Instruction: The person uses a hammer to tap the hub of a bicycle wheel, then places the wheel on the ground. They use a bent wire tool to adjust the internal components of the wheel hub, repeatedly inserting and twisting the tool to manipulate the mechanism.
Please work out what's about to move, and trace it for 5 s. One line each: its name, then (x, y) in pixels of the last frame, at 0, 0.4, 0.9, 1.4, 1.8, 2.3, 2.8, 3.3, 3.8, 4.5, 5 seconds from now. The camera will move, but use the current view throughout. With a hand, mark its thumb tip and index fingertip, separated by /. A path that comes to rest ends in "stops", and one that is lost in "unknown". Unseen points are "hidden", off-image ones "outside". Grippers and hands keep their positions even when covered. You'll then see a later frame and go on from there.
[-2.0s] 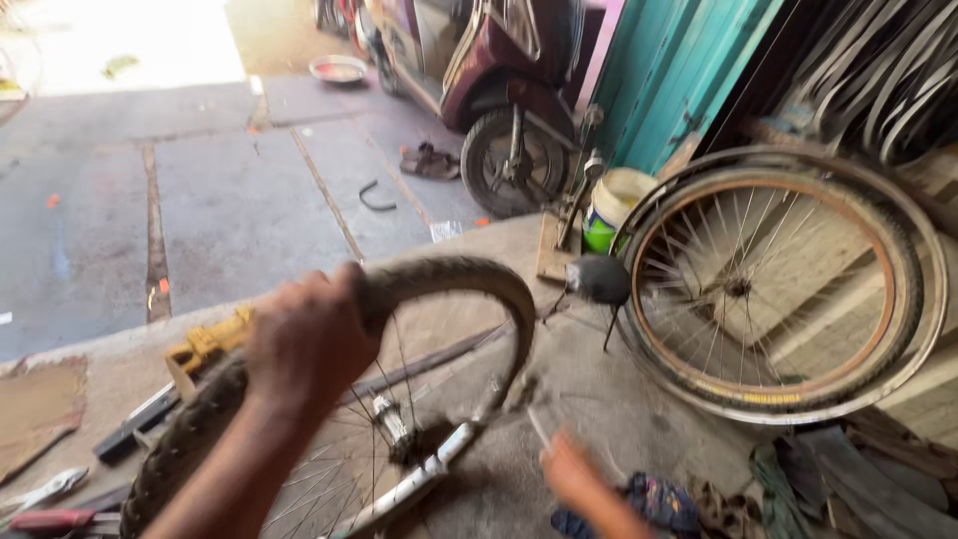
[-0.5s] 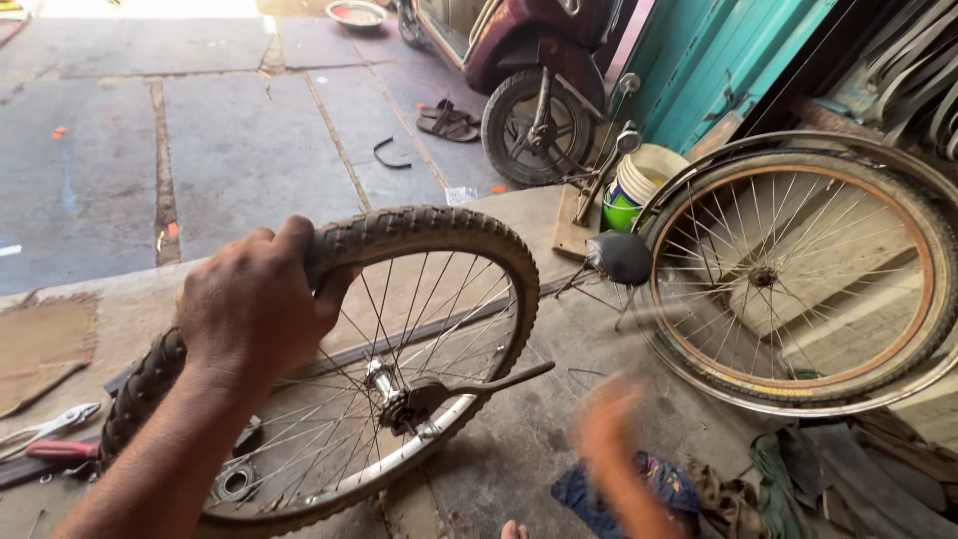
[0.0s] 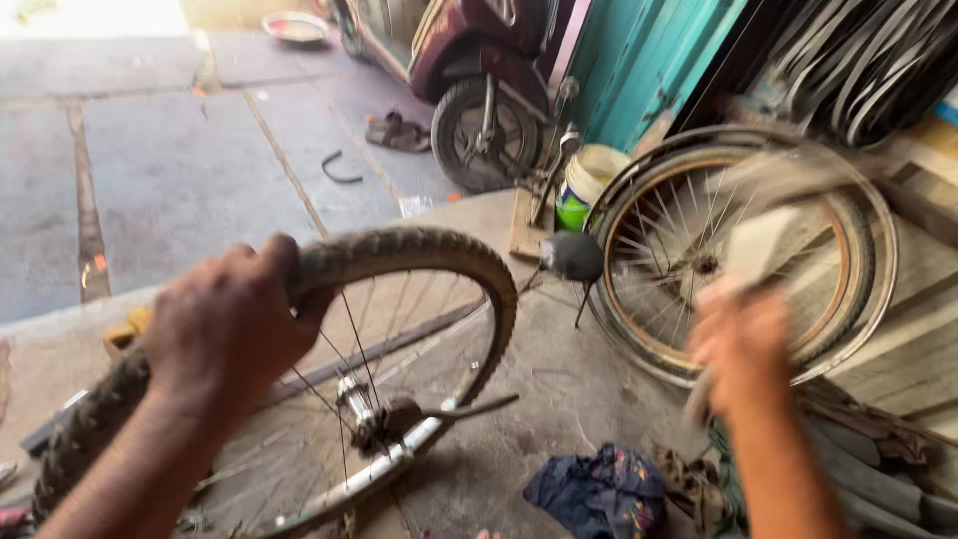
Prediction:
bicycle wheel with knobby tire: (314, 401) (316, 400) (312, 389) (306, 420) (325, 397) (323, 409) (342, 389) (341, 386) (341, 391) stops
metal-handled hammer: (756, 247) (511, 463) (862, 221) (528, 467) outside (565, 424) (550, 454) (421, 529) (451, 473) (487, 439) (498, 446)
long-handled freewheel wrench: (434, 413) (447, 420) (437, 400) (431, 455) (434, 428) (433, 442) (442, 431) (438, 429) (447, 437) (430, 430) (435, 433)
dark freewheel sprocket: (371, 434) (382, 438) (371, 425) (369, 465) (381, 435) (379, 449) (386, 432) (387, 428) (389, 435) stops
left hand: (334, 286)/(273, 286) (321, 295)/(264, 298) (281, 303)/(214, 300) (321, 323)/(260, 324) (341, 284)/(285, 287) (341, 297)/(283, 297) (358, 288)/(305, 280) (366, 280)/(312, 271) (373, 283)/(321, 267) (372, 278)/(321, 273) (365, 282)/(311, 285)
right hand: (733, 279)/(724, 291) (547, 454)/(555, 462) (753, 286)/(749, 281) (533, 460)/(542, 461) (484, 496)/(493, 500) (561, 468)/(569, 469) (545, 481)/(536, 497) outside (469, 523)/(483, 478) (507, 490)/(521, 463) (510, 476)/(528, 449)

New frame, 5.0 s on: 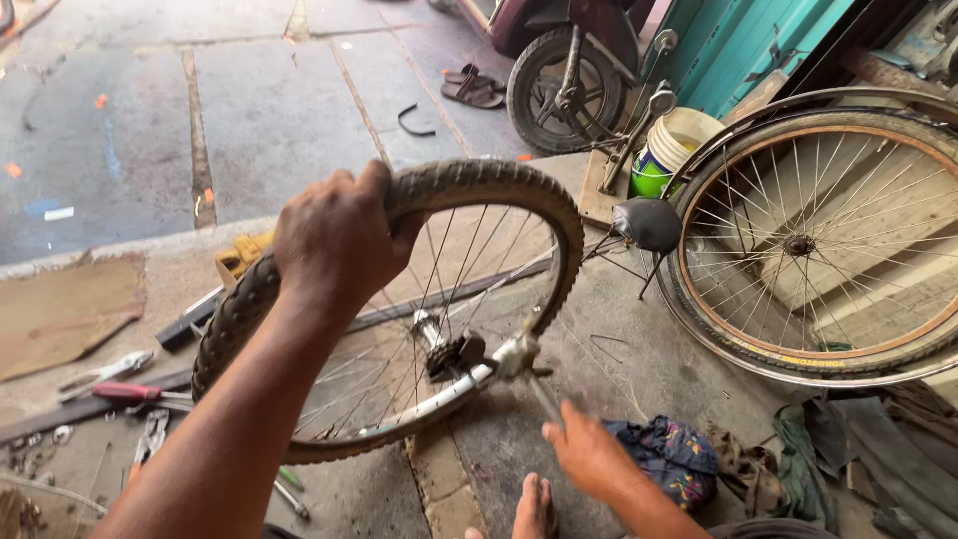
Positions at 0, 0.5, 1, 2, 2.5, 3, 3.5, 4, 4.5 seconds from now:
bicycle wheel with knobby tire: (401, 317) (309, 352) (308, 343) (327, 303) (320, 330) (320, 313) (313, 341) (315, 347) (325, 338)
metal-handled hammer: (536, 386) (574, 362) (688, 254) (683, 289) (704, 237) (508, 404) (755, 243) (513, 400) (462, 451)
long-handled freewheel wrench: (486, 359) (438, 375) (440, 360) (456, 326) (446, 356) (432, 339) (431, 365) (413, 397) (401, 410)
dark freewheel sprocket: (443, 361) (363, 395) (369, 389) (382, 353) (383, 382) (386, 358) (381, 383) (378, 398) (376, 401)
left hand: (424, 208)/(372, 207) (385, 262)/(337, 187) (397, 221)/(343, 202) (409, 183)/(356, 170) (379, 202)/(337, 188) (380, 188)/(346, 180) (371, 218)/(322, 209) (379, 223)/(340, 213) (388, 239)/(340, 221)
right hand: (547, 415)/(565, 392) (568, 399)/(578, 408) (676, 286)/(669, 309) (581, 350)/(592, 344) (725, 270)/(711, 283) (518, 440)/(526, 431) (606, 327)/(611, 334) (520, 425)/(523, 431) (466, 490)/(468, 469)

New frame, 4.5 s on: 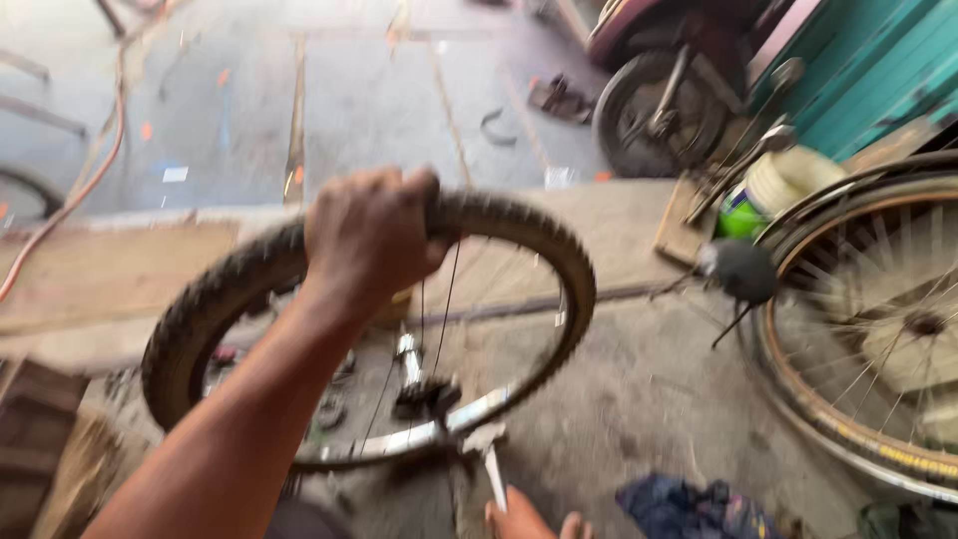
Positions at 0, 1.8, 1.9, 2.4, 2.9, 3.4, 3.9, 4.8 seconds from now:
bicycle wheel with knobby tire: (382, 332) (441, 306) (465, 314) (497, 388) (481, 369) (478, 379) (479, 388) (473, 388)
metal-handled hammer: (493, 467) hidden hidden hidden (626, 453) stops
long-handled freewheel wrench: (445, 422) (452, 350) (478, 350) (508, 418) (496, 401) (509, 429) (490, 431) (542, 403)
dark freewheel sprocket: (418, 401) hidden hidden hidden hidden (500, 368) hidden hidden
left hand: (462, 241)/(417, 215) (458, 235)/(423, 163) (390, 296)/(332, 245) (374, 422)/(326, 403) (365, 412)/(324, 408) (354, 410)/(328, 419) (352, 418)/(335, 425) (361, 429)/(345, 427)

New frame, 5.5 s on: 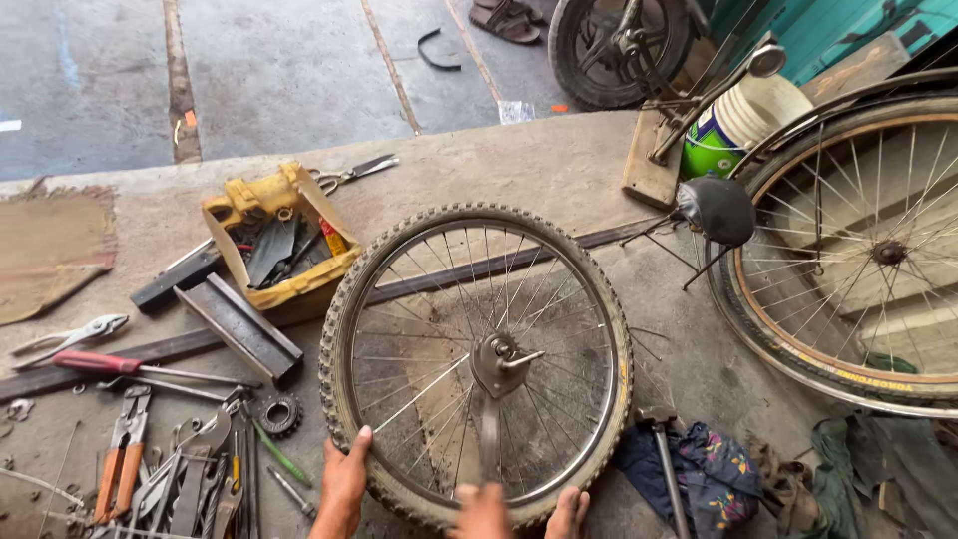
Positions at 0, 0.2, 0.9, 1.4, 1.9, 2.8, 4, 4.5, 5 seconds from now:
long-handled freewheel wrench: (491, 404) (474, 405) (544, 378) (516, 404) (513, 393) (528, 397) (543, 379) (478, 409) (518, 402)
left hand: (365, 432)/(352, 436) (360, 432)/(345, 437) (363, 431)/(327, 434) (361, 429)/(332, 436) (412, 445)/(382, 448) (359, 420)/(338, 425) (360, 420)/(343, 427) (359, 424)/(342, 432) (401, 483)/(368, 498)
right hand: (459, 478)/(468, 479) (427, 478)/(431, 486) (598, 413)/(612, 402) (546, 471)/(560, 475) (530, 462)/(539, 459) (557, 451)/(573, 461) (585, 422)/(603, 414) (441, 469)/(446, 483) (535, 479)/(553, 463)

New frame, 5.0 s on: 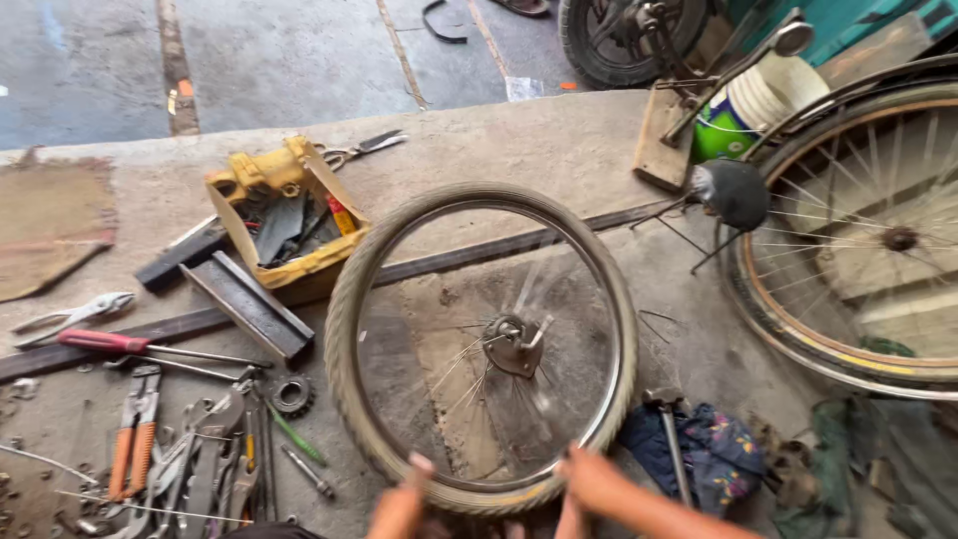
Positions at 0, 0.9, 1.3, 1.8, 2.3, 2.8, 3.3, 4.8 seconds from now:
long-handled freewheel wrench: (533, 386) (508, 394) (460, 386) (473, 388) (456, 369) (440, 317) (465, 290) (352, 530)
left hand: (417, 463)/(383, 477) (386, 398)/(360, 405) (350, 400)/(371, 408) (451, 443)/(439, 398) (398, 396)/(408, 374) (412, 326)/(403, 338) (463, 264)/(463, 270) outside
right hand: (550, 462)/(567, 446) (475, 466)/(476, 466) (454, 416)/(460, 427) (508, 336)/(539, 360) (513, 398)/(510, 378) (525, 354)/(532, 327) (536, 358)/(533, 344) (515, 361)/(506, 323)

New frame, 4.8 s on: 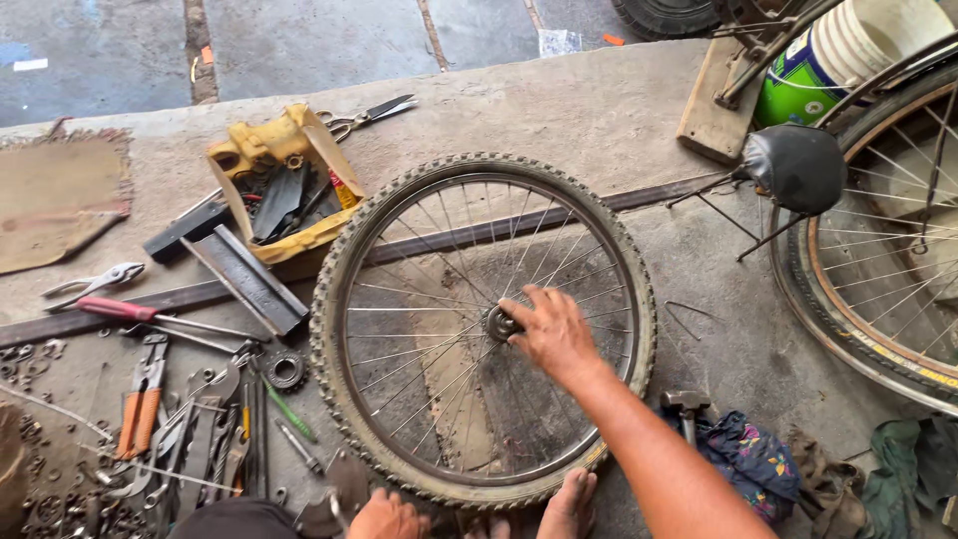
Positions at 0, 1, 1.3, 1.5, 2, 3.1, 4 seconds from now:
long-handled freewheel wrench: (347, 491) (311, 461) (294, 468) stops
dark freewheel sprocket: (504, 320) (502, 314) (476, 319) (487, 318) (500, 317) stops
left hand: (417, 531)/(414, 530) (366, 503)/(361, 502) (371, 493)/(367, 493) (387, 453)/(378, 446) (415, 444)/(400, 393) stops
right hand: (512, 340)/(503, 300) (501, 339)/(529, 309) (476, 347)/(488, 298) (486, 345)/(510, 313) (503, 342)/(522, 303) (504, 345)/(522, 301) (498, 337)/(514, 297)

